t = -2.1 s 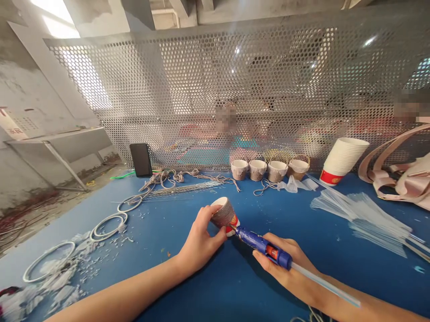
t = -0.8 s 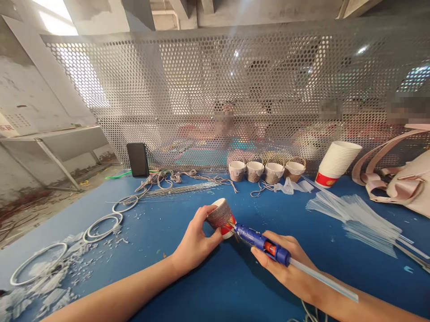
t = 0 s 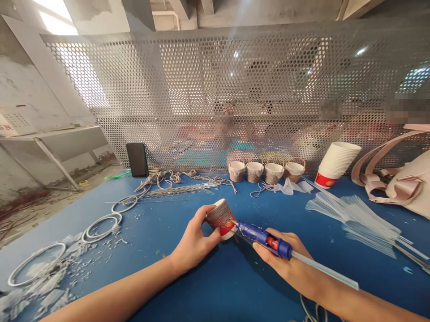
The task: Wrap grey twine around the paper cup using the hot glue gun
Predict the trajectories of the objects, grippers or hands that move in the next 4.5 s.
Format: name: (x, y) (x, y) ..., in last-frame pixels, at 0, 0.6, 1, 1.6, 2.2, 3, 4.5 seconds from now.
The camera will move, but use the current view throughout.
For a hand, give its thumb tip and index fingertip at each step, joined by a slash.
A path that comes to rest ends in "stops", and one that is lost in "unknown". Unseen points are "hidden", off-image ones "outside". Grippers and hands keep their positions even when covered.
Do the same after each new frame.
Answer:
red and white paper cup partly wrapped in twine: (222, 219) (223, 218) (222, 219) (221, 218) (229, 231) (235, 249) (243, 266)
blue hot glue gun: (262, 238) (260, 240) (261, 239) (267, 220) (262, 218) (266, 217) (266, 217)
length of grey twine: (310, 312) (310, 312) (310, 312) (310, 312) (310, 312) outside outside
left hand: (218, 228)/(220, 210) (220, 227)/(220, 212) (218, 227)/(220, 211) (217, 224)/(217, 210) (222, 239)/(225, 224) (232, 262)/(238, 245) (250, 273)/(247, 258)
right hand: (257, 242)/(264, 257) (255, 246)/(261, 259) (257, 244)/(262, 259) (259, 226)/(264, 244) (273, 235)/(272, 227) (254, 264)/(253, 275) (261, 271)/(266, 283)

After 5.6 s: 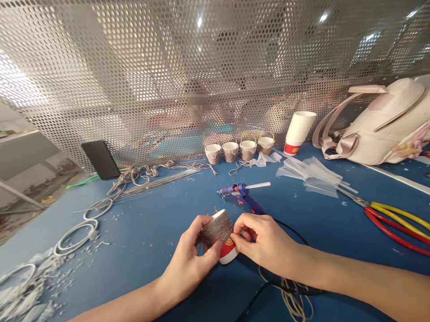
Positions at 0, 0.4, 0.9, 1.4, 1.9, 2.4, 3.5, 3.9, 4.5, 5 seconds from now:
red and white paper cup partly wrapped in twine: (220, 235) (221, 234) (220, 235) (228, 228) (223, 222) (223, 224) (219, 224) (214, 216) stops
length of grey twine: (294, 297) (293, 295) (291, 291) (292, 288) (290, 287) (293, 294) (292, 295) (286, 246) (309, 306) (309, 306)
left hand: (220, 239)/(219, 233) (222, 239)/(218, 232) (202, 226)/(204, 242) (212, 226)/(217, 239) (221, 232)/(221, 229) (223, 241)/(225, 233) (223, 237)/(216, 237) (214, 225)/(209, 228) (214, 224)/(210, 223) (215, 229)/(213, 226)
right hand: (237, 237)/(242, 243) (236, 236)/(241, 242) (229, 237)/(236, 237) (232, 226)/(238, 231) (238, 226)/(236, 232) (235, 227)/(238, 239) (235, 226)/(237, 235) (238, 298)/(241, 294) (242, 200)/(246, 192) (242, 195)/(245, 186)

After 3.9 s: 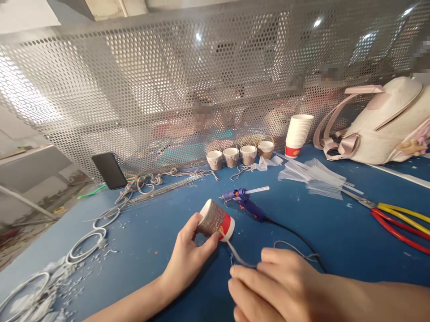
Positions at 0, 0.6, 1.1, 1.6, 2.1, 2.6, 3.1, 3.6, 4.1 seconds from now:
blue hot glue gun: (241, 196) (242, 191) (240, 190) (278, 203) (266, 250) (261, 252) (258, 258) (260, 259) (271, 246)
length of grey twine: (289, 250) (317, 304) stops
left hand: (216, 231)/(212, 233) (216, 229)/(213, 228) (218, 234)/(216, 232) (217, 232)/(214, 230) (221, 232)/(218, 230) (222, 233)/(220, 232) (222, 233)/(221, 232) (221, 234)/(219, 234) (221, 236)/(222, 231)
right hand: (241, 303)/(244, 299) (245, 204)/(248, 197) (244, 200)/(248, 191) (270, 213)/(269, 212) (268, 262)/(262, 261) (264, 262)/(260, 262) (265, 268)/(259, 264) (267, 268)/(262, 268) (265, 256)/(271, 266)

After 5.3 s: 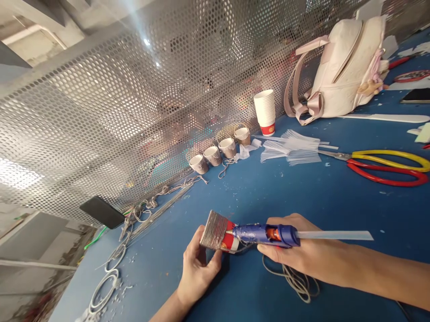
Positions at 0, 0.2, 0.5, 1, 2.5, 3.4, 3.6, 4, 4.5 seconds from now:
red and white paper cup partly wrapped in twine: (219, 233) (219, 233) (220, 234) (219, 234) (229, 252) (235, 256) stops
blue hot glue gun: (265, 234) (265, 233) (266, 233) (258, 192) stops
length of grey twine: (298, 281) (298, 281) (298, 281) (298, 281) (296, 229) stops
left hand: (221, 247)/(220, 241) (221, 246)/(220, 238) (222, 249)/(220, 239) (219, 247)/(216, 234) (234, 262)/(229, 268) (239, 269)/(237, 271) (237, 269)/(234, 273) (234, 266)/(235, 265) (227, 261)/(228, 270)
right hand: (263, 241)/(272, 252) (263, 240)/(272, 250) (263, 240)/(276, 251) (255, 197)/(258, 201) (243, 251)/(249, 266) (246, 252)/(249, 260) stops

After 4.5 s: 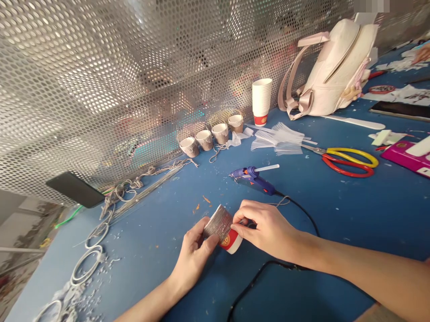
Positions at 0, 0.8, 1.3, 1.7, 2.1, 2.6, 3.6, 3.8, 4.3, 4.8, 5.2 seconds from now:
red and white paper cup partly wrapped in twine: (223, 229) (230, 224) (224, 219) (224, 221) (223, 223) (222, 224) (221, 224) (221, 224) (221, 223) (222, 225) (216, 216)
left hand: (217, 232)/(217, 240) (219, 226)/(229, 231) (223, 237)/(223, 227) (222, 238)/(224, 228) (221, 239)/(223, 231) (222, 237)/(218, 237) (221, 235)/(216, 236) (221, 236)/(217, 238) (219, 236)/(224, 219) (223, 236)/(223, 226) (216, 230)/(215, 221)
right hand: (234, 224)/(237, 229) (235, 223)/(238, 230) (237, 228)/(236, 233) (235, 227)/(239, 239) (237, 226)/(243, 237) (237, 229)/(240, 238) (237, 228)/(240, 233) (237, 227)/(240, 230) (234, 228)/(239, 231) (233, 223)/(239, 229) (232, 241)/(236, 245)

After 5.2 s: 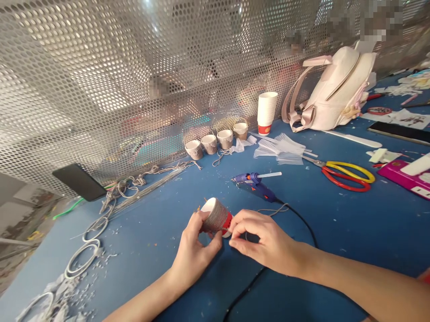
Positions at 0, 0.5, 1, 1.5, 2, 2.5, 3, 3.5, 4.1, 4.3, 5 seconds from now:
red and white paper cup partly wrapped in twine: (217, 217) (211, 211) (202, 211) (202, 202) (204, 205) (205, 206) (205, 206) (206, 208) (207, 210) (207, 209) (211, 213)
blue hot glue gun: (253, 181) (253, 181) (248, 180) (243, 211) (238, 220) (237, 225) (236, 226) (241, 216) (244, 212) (246, 203) (247, 175)
length of grey twine: (279, 210) (260, 256) stops
left hand: (216, 231)/(216, 223) (204, 223)/(208, 216) (178, 207)/(186, 214) (200, 215)/(199, 208) (203, 219)/(204, 214) (202, 220)/(203, 216) (202, 221)/(202, 217) (203, 222)/(203, 216) (203, 223)/(204, 216) (203, 221)/(203, 215) (207, 225)/(208, 219)
right hand: (233, 241)/(236, 246) (265, 189)/(273, 195) (244, 186)/(245, 187) (239, 220)/(245, 226) (235, 227)/(242, 232) (237, 230)/(243, 234) (237, 231)/(244, 234) (238, 223)/(250, 231) (241, 218)/(254, 229) (244, 210)/(253, 220) (247, 183)/(254, 182)

